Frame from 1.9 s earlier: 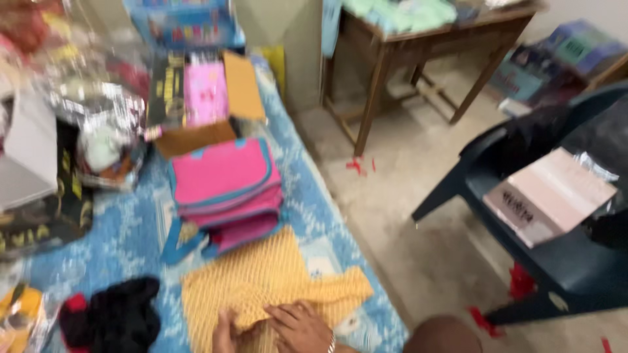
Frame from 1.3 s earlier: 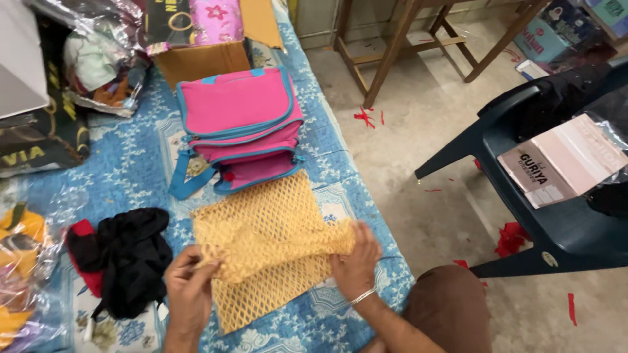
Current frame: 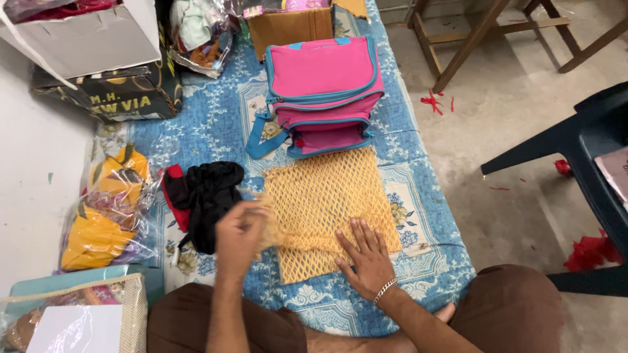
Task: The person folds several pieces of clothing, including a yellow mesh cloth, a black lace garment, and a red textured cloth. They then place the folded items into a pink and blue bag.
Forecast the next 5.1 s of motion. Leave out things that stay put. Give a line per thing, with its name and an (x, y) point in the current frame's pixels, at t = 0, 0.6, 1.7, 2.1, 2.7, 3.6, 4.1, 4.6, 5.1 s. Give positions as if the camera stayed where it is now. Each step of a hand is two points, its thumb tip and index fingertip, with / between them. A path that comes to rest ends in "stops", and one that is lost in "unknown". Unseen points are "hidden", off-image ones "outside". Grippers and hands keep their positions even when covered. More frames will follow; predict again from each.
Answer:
left hand: (260, 215)/(263, 206) (316, 223)/(311, 203) (319, 245)/(311, 226) (318, 242)/(308, 226) (293, 238)/(288, 222) (299, 248)/(286, 243) (299, 252)/(295, 245) (293, 256)/(294, 243) (335, 235)/(324, 209)
right hand: (337, 259)/(338, 229) (358, 225)/(358, 228) (309, 194)/(301, 185) (288, 198)/(283, 192) (244, 235)/(250, 230) (378, 227)/(374, 224) (363, 238)/(374, 219) (378, 222)/(386, 213) (340, 240)/(340, 215)

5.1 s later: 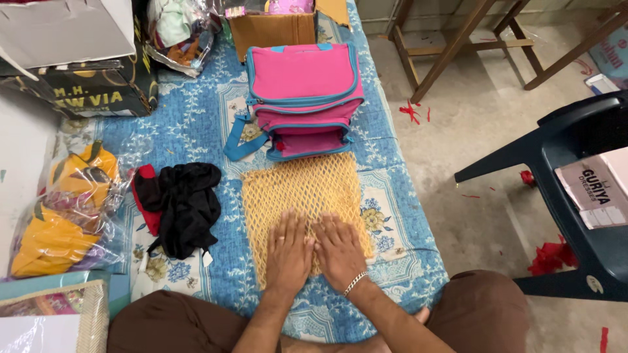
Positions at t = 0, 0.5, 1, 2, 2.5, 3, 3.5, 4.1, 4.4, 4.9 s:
yellow mesh cloth: (304, 210) (305, 216) (316, 228) (322, 242) (317, 230) (315, 224) (320, 226) (318, 228) (324, 229) (345, 219)
left hand: (313, 239)/(302, 213) (289, 236)/(263, 213) (276, 267)/(256, 243) (283, 291)/(281, 282) (269, 215)/(268, 217) (280, 215)/(270, 196) (297, 225)/(279, 203) (292, 225)/(278, 204) (297, 224)/(281, 203) (302, 232)/(286, 207)
right hand: (317, 244)/(318, 219) (351, 232)/(375, 216) (368, 256)/(385, 245) (384, 280)/(370, 267) (361, 205)/(356, 211) (350, 203)/(356, 188) (344, 215)/(349, 191) (348, 215)/(348, 193) (357, 209)/(376, 194) (378, 201)/(381, 197)

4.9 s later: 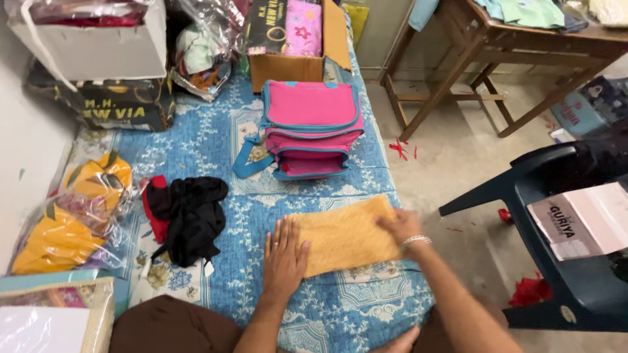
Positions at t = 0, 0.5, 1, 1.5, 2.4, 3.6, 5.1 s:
yellow mesh cloth: (343, 235) (355, 213) (301, 268) (310, 253) (321, 244) (326, 250) (379, 203)
left hand: (306, 243)/(293, 219) (276, 225)/(303, 227) (284, 272)/(258, 259) (280, 264)/(269, 242) (332, 252)/(311, 224) (315, 245)/(286, 224) (247, 213)/(224, 194)
right hand: (375, 220)/(377, 217) (332, 241)/(336, 225) (297, 268)/(294, 260) (299, 277)/(286, 252) (340, 231)/(339, 214) (322, 240)/(323, 244) (356, 213)/(364, 189)

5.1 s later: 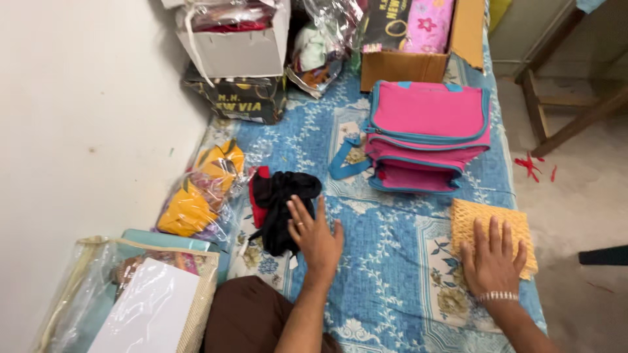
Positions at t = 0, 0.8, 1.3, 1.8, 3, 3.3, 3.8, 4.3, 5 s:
black lace garment: (286, 207) (378, 239) (403, 273) (412, 298) (414, 243) (387, 251) (405, 270) (430, 264) (412, 262)
left hand: (337, 220)/(318, 197) (422, 330)/(424, 322) (434, 338)/(425, 335) (424, 290)/(430, 281) (398, 190)/(389, 171) (322, 185)/(322, 183) (360, 184)/(352, 182) (401, 183)/(395, 163) (318, 223)/(301, 198)
right hand: (461, 246)/(478, 220) (419, 282)/(419, 275) (463, 289)/(468, 282) (462, 318)/(465, 301) (597, 298)/(602, 276) outside/(567, 325) (565, 278)/(568, 268) (627, 273)/(617, 269) (596, 300)/(601, 301)

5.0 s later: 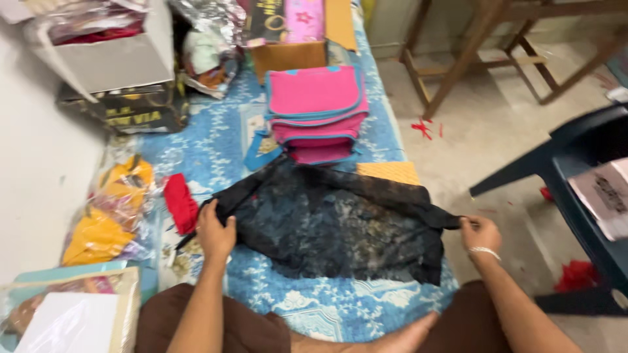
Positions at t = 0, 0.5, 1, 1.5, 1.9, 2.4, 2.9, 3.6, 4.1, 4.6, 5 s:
black lace garment: (329, 224) (310, 223) (289, 222) (302, 229) (292, 229) (288, 230) (288, 234) (296, 214) (341, 207) (372, 208) (385, 188)
left hand: (235, 210)/(212, 191) (228, 198)/(204, 190) (234, 193)/(237, 196) (282, 205)/(282, 200) (265, 198)/(269, 192) (275, 205)/(278, 191) (275, 204)/(269, 191) (273, 182)/(277, 176) (325, 210)/(319, 200) (334, 220)/(328, 207) (307, 218)/(306, 207)
right hand: (460, 212)/(465, 212) (403, 185)/(396, 191) (288, 210)/(288, 211) (293, 197)/(292, 197) (281, 193)/(284, 203) (285, 186)/(280, 197) (279, 202)/(278, 191) (309, 119)/(310, 115) (359, 90)/(353, 82) (439, 65)/(432, 56) (508, 36)/(501, 27)

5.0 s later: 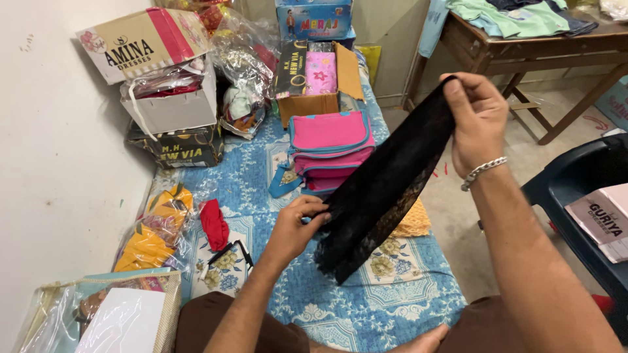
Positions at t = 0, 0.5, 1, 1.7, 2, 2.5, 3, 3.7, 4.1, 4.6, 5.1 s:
black lace garment: (385, 186) (350, 188) (322, 140) (323, 141) (336, 162) (330, 241) (331, 247) (329, 253) (325, 249) (318, 249) (316, 251)
left hand: (327, 216)/(327, 208) (277, 186)/(277, 174) (242, 114)/(230, 109) (244, 110)/(246, 109) (249, 177)/(250, 177) (269, 298)/(269, 299) (261, 280)/(259, 284) (284, 239)/(280, 236) (277, 222)/(273, 206) (269, 218)/(265, 216) (268, 218)/(265, 217)
right hand: (451, 83)/(448, 78) (463, 97)/(463, 95) (448, 90)/(445, 91) (445, 104)/(444, 104) (461, 144)/(455, 146) (432, 259)/(429, 263) (423, 272)/(422, 277) (395, 226)/(400, 220) (352, 206)/(354, 201) (359, 224)/(361, 217) (344, 219)/(355, 222)

